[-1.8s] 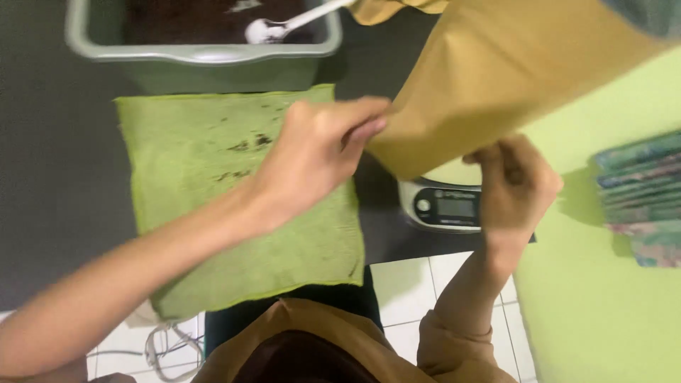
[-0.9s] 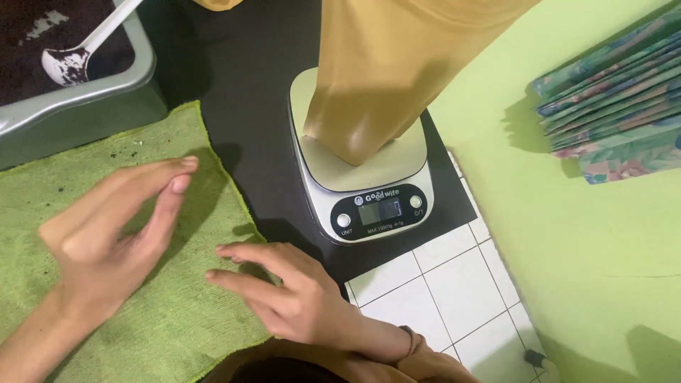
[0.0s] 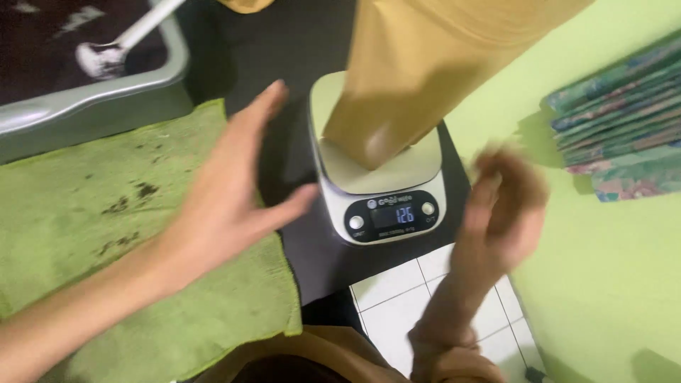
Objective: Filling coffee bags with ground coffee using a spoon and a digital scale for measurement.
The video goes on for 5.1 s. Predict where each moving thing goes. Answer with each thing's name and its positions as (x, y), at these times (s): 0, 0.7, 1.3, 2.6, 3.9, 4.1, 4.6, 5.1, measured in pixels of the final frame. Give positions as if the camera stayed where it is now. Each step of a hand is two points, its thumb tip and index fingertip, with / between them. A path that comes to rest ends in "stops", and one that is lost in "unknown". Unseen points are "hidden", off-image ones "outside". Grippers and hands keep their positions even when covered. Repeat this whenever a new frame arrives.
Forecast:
kraft paper zip pouch with foil lining: (436, 59) (121, 162) outside outside outside outside outside outside
white plastic spoon: (123, 44) (117, 46) (112, 48) (79, 5) outside outside outside (70, 11)
left hand: (318, 192)/(278, 87) (203, 293)/outside (72, 329)/outside outside outside outside (0, 234)/outside outside
right hand: (493, 173)/(503, 160) (211, 254)/(219, 261) (89, 22)/(92, 2) outside/(62, 16) outside outside outside (3, 30)/outside

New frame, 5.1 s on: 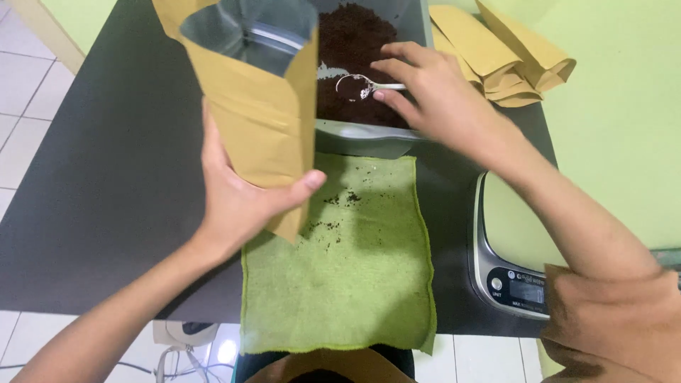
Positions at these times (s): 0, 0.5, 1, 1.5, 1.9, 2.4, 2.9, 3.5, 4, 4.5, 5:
kraft paper zip pouch with foil lining: (261, 106) (449, 158) (411, 221) (635, 183) (629, 184) (613, 184) (613, 184) (625, 185) (400, 205) (396, 248) (388, 241)
left hand: (319, 176)/(246, 86) (455, 252)/(356, 133) (355, 243)/(363, 236) (561, 196)/(552, 200) (557, 200)/(570, 178) (447, 189)/(450, 190) (456, 192)/(457, 198) (517, 201)/(531, 202) (327, 257)/(338, 254) (311, 260)/(316, 261) (377, 304)/(360, 168)
right hand: (376, 94)/(373, 64) (451, 239)/(446, 240) (436, 248)/(426, 256) (611, 227)/(604, 222) (609, 228)/(608, 221) (665, 322)/(667, 312) (641, 310)/(645, 301) (588, 231)/(593, 230) (411, 253)/(405, 245) (419, 269)/(425, 274) (423, 259)/(442, 193)

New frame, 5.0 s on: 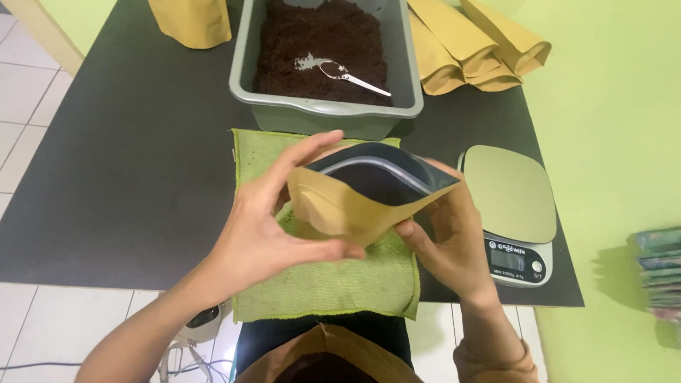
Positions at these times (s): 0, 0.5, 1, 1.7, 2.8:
kraft paper zip pouch with foil lining: (364, 200) (367, 215) (364, 215) (366, 210) (369, 224)
left hand: (357, 259)/(336, 134) (368, 209)/(359, 193) (373, 203)/(366, 195) (354, 194)/(356, 182) (360, 202)/(366, 196)
right hand: (402, 223)/(419, 163) (412, 208)/(412, 198) (409, 201)/(411, 196) (434, 189)/(420, 181) (395, 206)/(396, 205)

